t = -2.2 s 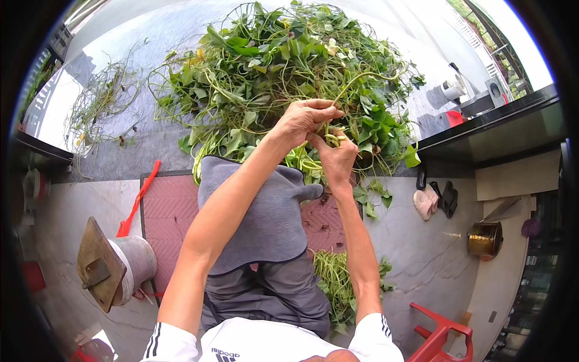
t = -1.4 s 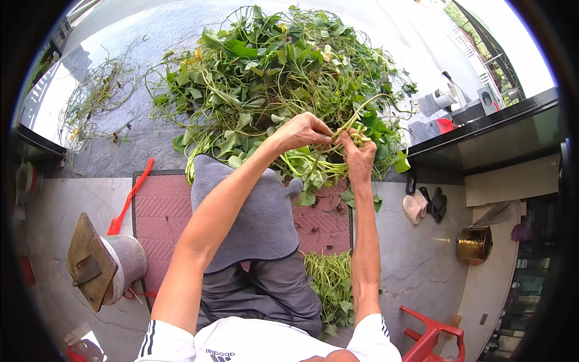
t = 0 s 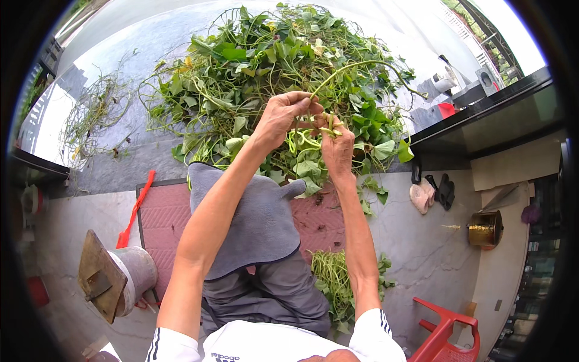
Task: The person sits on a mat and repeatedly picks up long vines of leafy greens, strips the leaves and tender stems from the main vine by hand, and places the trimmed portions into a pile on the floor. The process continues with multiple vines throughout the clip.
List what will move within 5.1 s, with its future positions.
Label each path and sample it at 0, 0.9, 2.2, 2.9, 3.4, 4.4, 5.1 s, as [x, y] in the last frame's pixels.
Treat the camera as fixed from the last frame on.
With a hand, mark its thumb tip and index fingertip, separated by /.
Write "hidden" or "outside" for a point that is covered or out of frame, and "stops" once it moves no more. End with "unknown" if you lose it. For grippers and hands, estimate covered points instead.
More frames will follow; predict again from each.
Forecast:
long thin green vine: [366, 62] [358, 92] [302, 67] [301, 79] [290, 64] [314, 87] [316, 91]
bunch of picked leaf stems: [317, 149] [323, 163] [376, 168] [309, 156] [307, 163] [438, 295] [359, 272]
left hand: [308, 98]/[316, 99] [300, 101]/[306, 102] [271, 83]/[275, 82] [310, 99]/[313, 102] [283, 88]/[300, 94] [293, 94]/[304, 106] [289, 99]/[297, 110]
right hand: [322, 123]/[322, 117] [321, 140]/[325, 137] [387, 142]/[389, 142] [320, 122]/[311, 122] [309, 140]/[308, 142] [423, 266]/[424, 268] [339, 258]/[356, 255]

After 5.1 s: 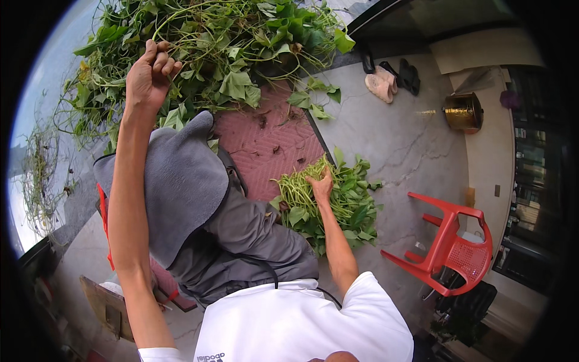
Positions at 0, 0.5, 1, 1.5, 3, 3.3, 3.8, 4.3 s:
long thin green vine: [181, 12] outside outside [124, 127] hidden hidden [69, 32] hidden
left hand: [154, 38]/[167, 43] [165, 29]/[184, 39] [27, 153]/[73, 164] [48, 300]/[63, 302] unknown
right hand: [309, 177]/[327, 167] [339, 183]/[345, 176] [334, 95]/[318, 93] outside [168, 52]/[152, 41] [324, 32]/[323, 23] [274, 59]/[263, 52] [264, 105]/[255, 93]

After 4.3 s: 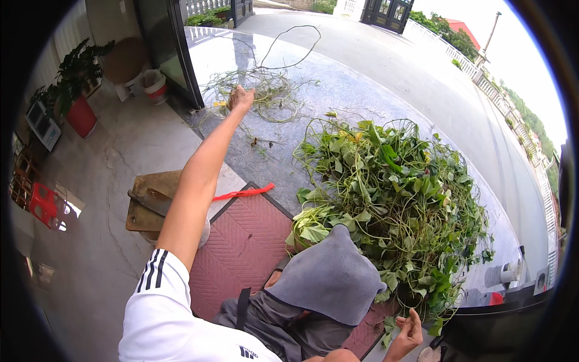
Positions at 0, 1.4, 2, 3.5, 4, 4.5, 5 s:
grey towel: [327, 279] [345, 301] [346, 295] [337, 279] [344, 281] [342, 279] [344, 265]
large bundle of leafy stems: [312, 226] [312, 226] [312, 226] [299, 223] [283, 237] [273, 225] [276, 218]
left hand: [249, 90]/[235, 89] [364, 276]/[374, 253] [369, 279]/[372, 265] [303, 200]/[304, 198] [275, 214]/[283, 209] [283, 201]/[279, 200] [301, 146]/[295, 136]
right hand: [407, 316]/[410, 308] [394, 325]/[394, 328] [382, 311]/[397, 298] [379, 297]/[389, 286] [386, 301]/[395, 294] [389, 296]/[394, 291] [389, 278]/[394, 275]

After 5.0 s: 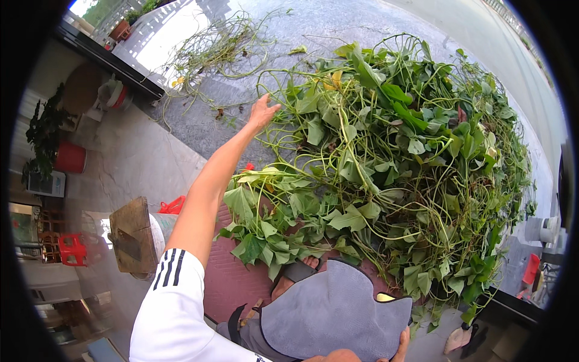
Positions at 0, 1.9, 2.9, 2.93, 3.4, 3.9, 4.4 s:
grey towel: [335, 315] [335, 312] [323, 338] [326, 340] [330, 342] stops
long thick leafy vine: [303, 86] [314, 82] [354, 0] [369, 4] hidden [490, 304] [514, 314]
left hand: [280, 104]/[268, 92] [281, 77]/[277, 81] unknown
right hand: [391, 350]/[410, 324] [345, 349]/[369, 324] outside/[393, 350] outside/[392, 352] outside/[449, 354] [511, 332]/[507, 326] unknown

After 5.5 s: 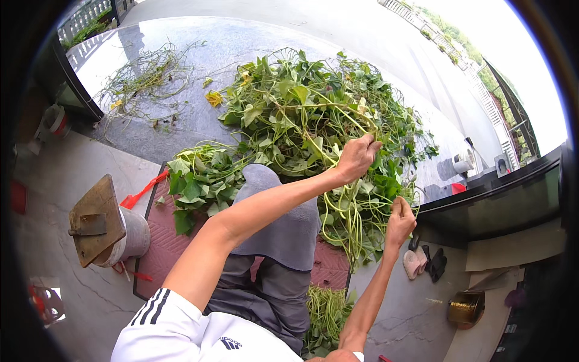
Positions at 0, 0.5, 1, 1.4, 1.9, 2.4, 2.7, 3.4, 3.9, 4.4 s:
long thick leafy vine: [366, 136] [376, 141] [409, 143] [452, 138] [450, 190] [393, 189] [386, 191] [387, 204] [367, 194] [379, 200]
small handful of leaf stems: hidden hidden hidden hidden hidden hidden hidden hidden [376, 209] [391, 237]
left hand: [380, 143]/[373, 149] [382, 196]/[378, 195] [360, 108]/[356, 102] [420, 83]/[421, 87] [395, 228]/[400, 208] [385, 198]/[390, 204] [379, 195]/[384, 206] [377, 198]/[380, 207] [378, 175]/[387, 181] [376, 216]/[374, 209]
right hand: [396, 201]/[397, 202] [391, 155]/[392, 157] [437, 184]/[436, 183] [454, 209]/[449, 204] [447, 201]/[442, 196] [399, 191]/[393, 182] [382, 193]/[380, 183] [382, 181]/[381, 181] [362, 209]/[355, 205] [383, 199]/[380, 193]

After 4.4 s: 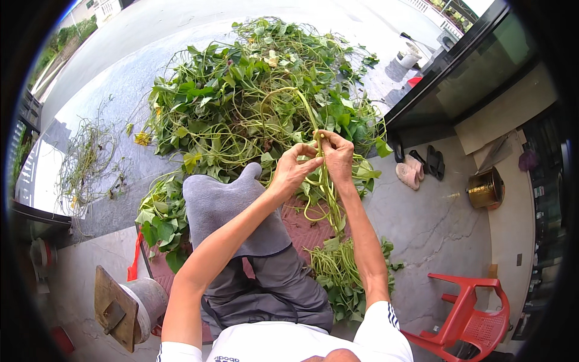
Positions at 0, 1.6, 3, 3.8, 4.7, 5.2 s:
long thick leafy vine: [318, 140] [304, 142] [301, 153] [313, 151] [308, 155] [316, 157]
small handful of leaf stems: [355, 170] [327, 168] [328, 164] [330, 176] [335, 161] [342, 169]
left hand: [322, 159]/[319, 152] [303, 143]/[307, 149] [300, 130]/[309, 130] [312, 161]/[314, 164] [308, 152]/[307, 156] [311, 159]/[308, 164]
right hand: [323, 136]/[317, 132] [317, 138]/[314, 134] [305, 180]/[299, 173] [312, 155]/[304, 148] [323, 168]/[315, 161] [353, 136]/[351, 133]

